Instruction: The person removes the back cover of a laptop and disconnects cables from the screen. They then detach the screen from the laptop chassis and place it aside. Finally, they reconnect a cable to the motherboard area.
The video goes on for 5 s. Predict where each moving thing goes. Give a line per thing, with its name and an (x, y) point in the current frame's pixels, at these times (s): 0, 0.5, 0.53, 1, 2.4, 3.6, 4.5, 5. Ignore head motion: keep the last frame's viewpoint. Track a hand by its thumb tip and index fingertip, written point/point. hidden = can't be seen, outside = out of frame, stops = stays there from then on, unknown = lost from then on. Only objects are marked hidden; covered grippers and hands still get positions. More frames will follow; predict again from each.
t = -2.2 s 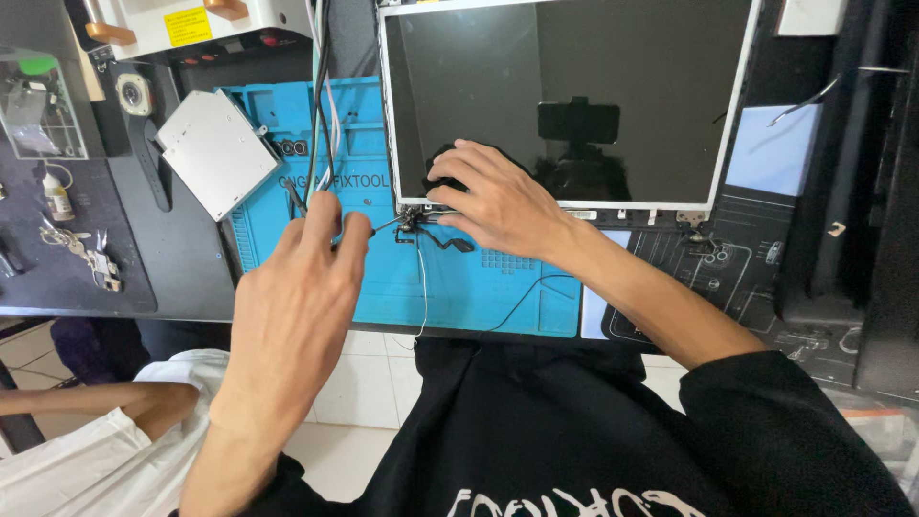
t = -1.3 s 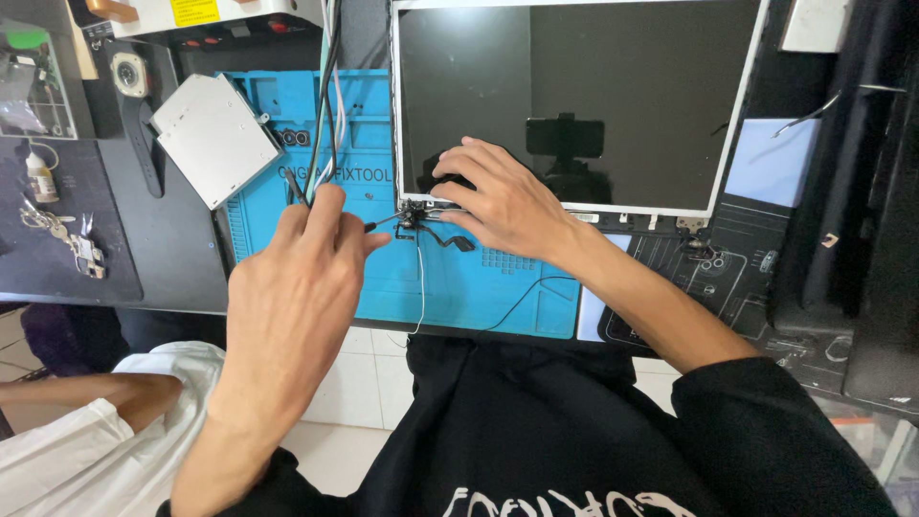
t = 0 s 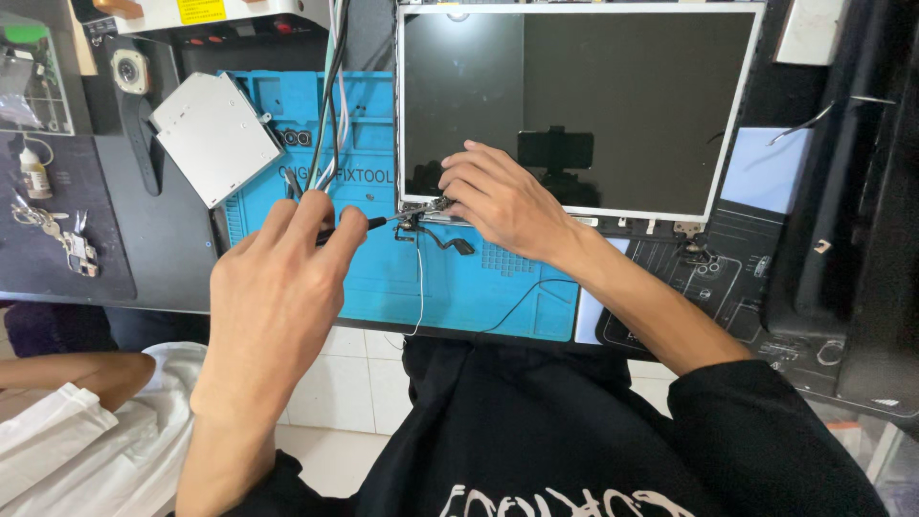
black-handled screwdriver: (370, 224) (333, 174) (327, 162) (350, 7) outside outside outside (315, 67)
left hand: (347, 250)/(346, 231) (324, 188)/(297, 197) (319, 176)/(291, 187) (327, 21)/(312, 21) outside outside outside (289, 74)/(265, 74)
right hand: (449, 214)/(451, 194) (445, 222)/(431, 173) (445, 221)/(430, 175) (445, 218)/(419, 171) (446, 216)/(421, 167) (446, 215)/(421, 166) (446, 218)/(423, 167) (470, 170)/(475, 101)

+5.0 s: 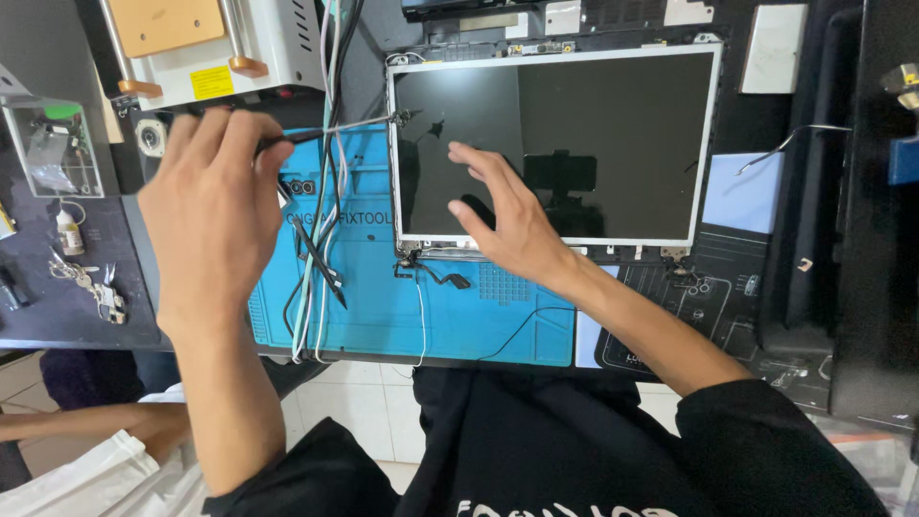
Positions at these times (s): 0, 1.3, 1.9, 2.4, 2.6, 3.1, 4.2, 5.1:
black-handled screwdriver: (307, 135) (365, 211) (349, 242) (373, 254) (384, 235) stops
long metal hinge bracket: (392, 178) (392, 178) (392, 178) (392, 178) (392, 178) (392, 178) (404, 176) (535, 124)
left hand: (285, 143)/(264, 145) (327, 216)/(328, 216) (333, 266)/(330, 267) (389, 279)/(365, 269) (427, 290)/(410, 266) (400, 281)/(390, 261) (382, 260)/(384, 251) (521, 273)/(533, 252)
right hand: (453, 211)/(452, 151) (467, 195)/(465, 183) (448, 242)/(443, 192) (455, 278)/(435, 247) (456, 278)/(435, 247) (458, 276)/(436, 244) (457, 273)/(438, 239) (537, 211)/(531, 199)

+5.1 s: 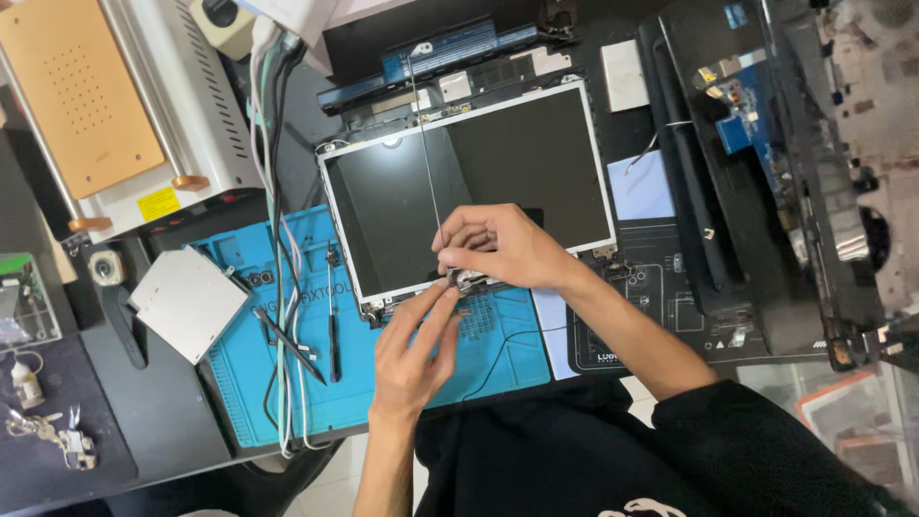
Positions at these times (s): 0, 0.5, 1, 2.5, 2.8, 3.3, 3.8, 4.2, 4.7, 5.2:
black-handled screwdriver: (333, 317) (333, 317) (333, 317) (333, 317) (333, 317) (327, 312) (310, 319) (319, 309) (295, 321) (309, 321)
laptop screen assembly: (468, 192) (468, 192) (468, 192) (468, 192) (468, 192) (475, 202) (472, 205) (468, 208) (442, 215) (441, 220)
long metal hinge bracket: (432, 184) (506, 134) (459, 56) hidden hidden hidden hidden hidden hidden hidden
left hand: (450, 315)/(450, 295) (435, 308)/(441, 291) (432, 314)/(437, 294) (359, 301)/(352, 285) (332, 314)/(322, 303) (332, 321)/(321, 320) (309, 329)/(306, 329) (321, 315)/(325, 316) (301, 327)/(305, 325) (314, 325)/(314, 327)
right hand: (449, 257)/(442, 248) (548, 174)/(542, 163) (511, 60)/(496, 61) (453, 313)/(415, 255) (452, 292)/(425, 244) (574, 152)/(594, 98) (584, 132)/(591, 108) (587, 130)/(591, 109) (564, 147)/(560, 118) (561, 155)/(563, 130)

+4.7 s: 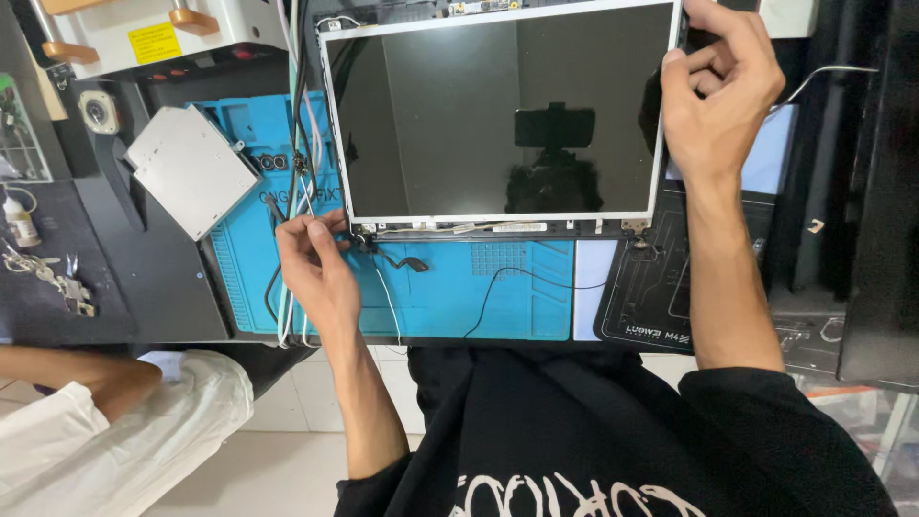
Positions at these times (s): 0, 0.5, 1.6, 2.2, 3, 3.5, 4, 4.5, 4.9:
black-handled screwdriver: (310, 213) (345, 210) (732, 222) (813, 233) (845, 230) (884, 236) hidden hidden hidden
laptop screen assembly: (497, 119) (492, 125) (472, 117) stops
left hand: (315, 221)/(320, 220) (330, 223)/(329, 224) (536, 267)/(551, 231) (557, 272)/(583, 257) (576, 271)/(586, 263) (606, 280)/(605, 279) (632, 264)/(626, 262) (659, 241)/(645, 237) (675, 245)/(666, 233)
right hand: (678, 54)/(689, 8) (670, 65)/(685, 28) (646, 232)/(641, 209) (641, 235)/(641, 212) (641, 237)/(643, 212) (641, 238)/(647, 211) (632, 243)/(641, 208) (643, 239)/(659, 201) (651, 236)/(652, 202)

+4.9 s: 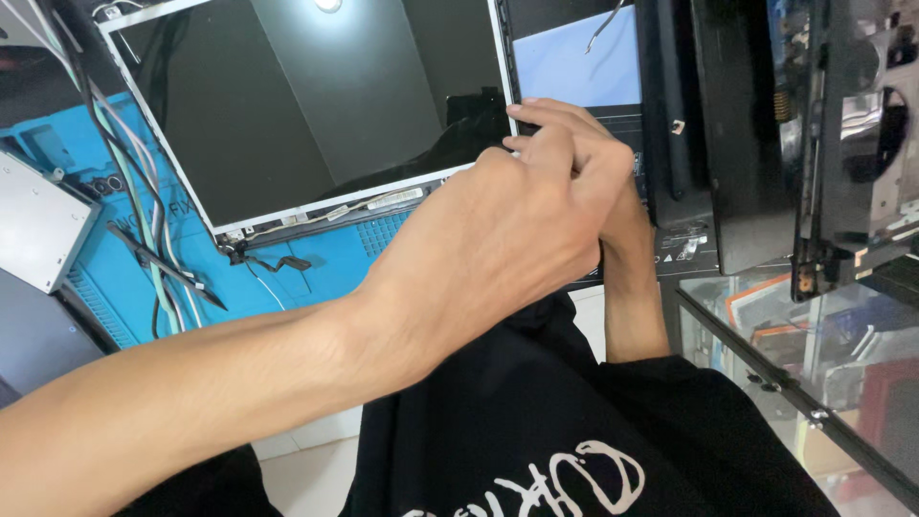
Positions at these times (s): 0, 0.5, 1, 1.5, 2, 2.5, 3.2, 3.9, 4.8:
black-handled screwdriver: hidden hidden hidden hidden (406, 161) (409, 158) (441, 163) hidden hidden
left hand: (507, 174)/(495, 162) (507, 167)/(500, 146) (512, 153)/(513, 124) (451, 180)/(447, 175) (389, 165)/(365, 160) (363, 168)/(368, 155) (399, 175)/(405, 165) (515, 201)/(502, 203) (534, 181)/(534, 165)
right hand: (520, 168)/(511, 131) (522, 155)/(508, 132) (520, 160)/(521, 119) (531, 178)/(517, 128) (529, 164)/(524, 140) (529, 153)/(529, 143) (536, 158)/(521, 134) (532, 163)/(530, 135) (531, 159)/(539, 127)

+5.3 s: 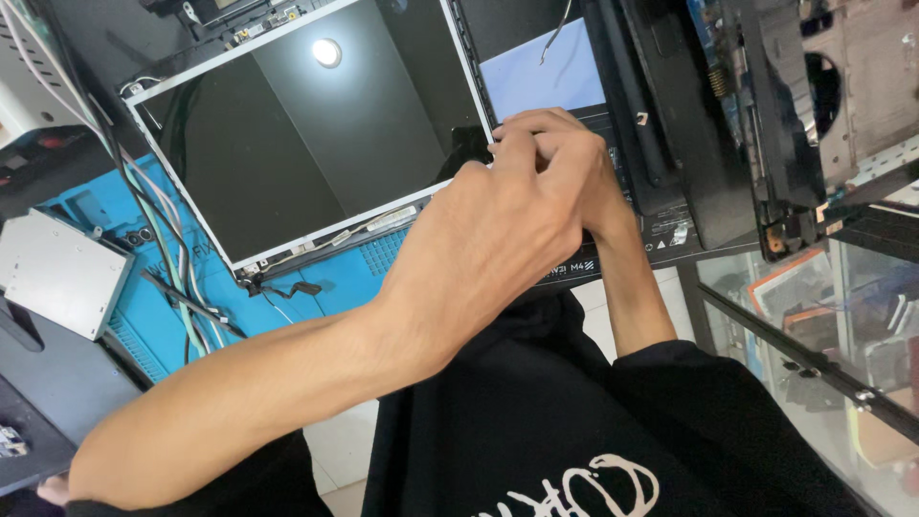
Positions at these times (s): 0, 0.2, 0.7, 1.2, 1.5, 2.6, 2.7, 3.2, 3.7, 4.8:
black-handled screwdriver: hidden hidden hidden hidden (435, 162) (416, 154) (417, 150) outside outside outside
left hand: (495, 180)/(498, 163) (499, 179)/(514, 142) (482, 183)/(483, 168) (465, 181)/(458, 177) (408, 180)/(395, 169) (411, 164)/(384, 154) (414, 159)/(383, 152) outside outside outside
right hand: (510, 166)/(511, 142) (507, 172)/(511, 147) (502, 168)/(511, 140) (512, 167)/(502, 145) (518, 161)/(500, 143) (507, 154)/(502, 141) (506, 152)/(498, 137) (456, 19)/outside outside outside

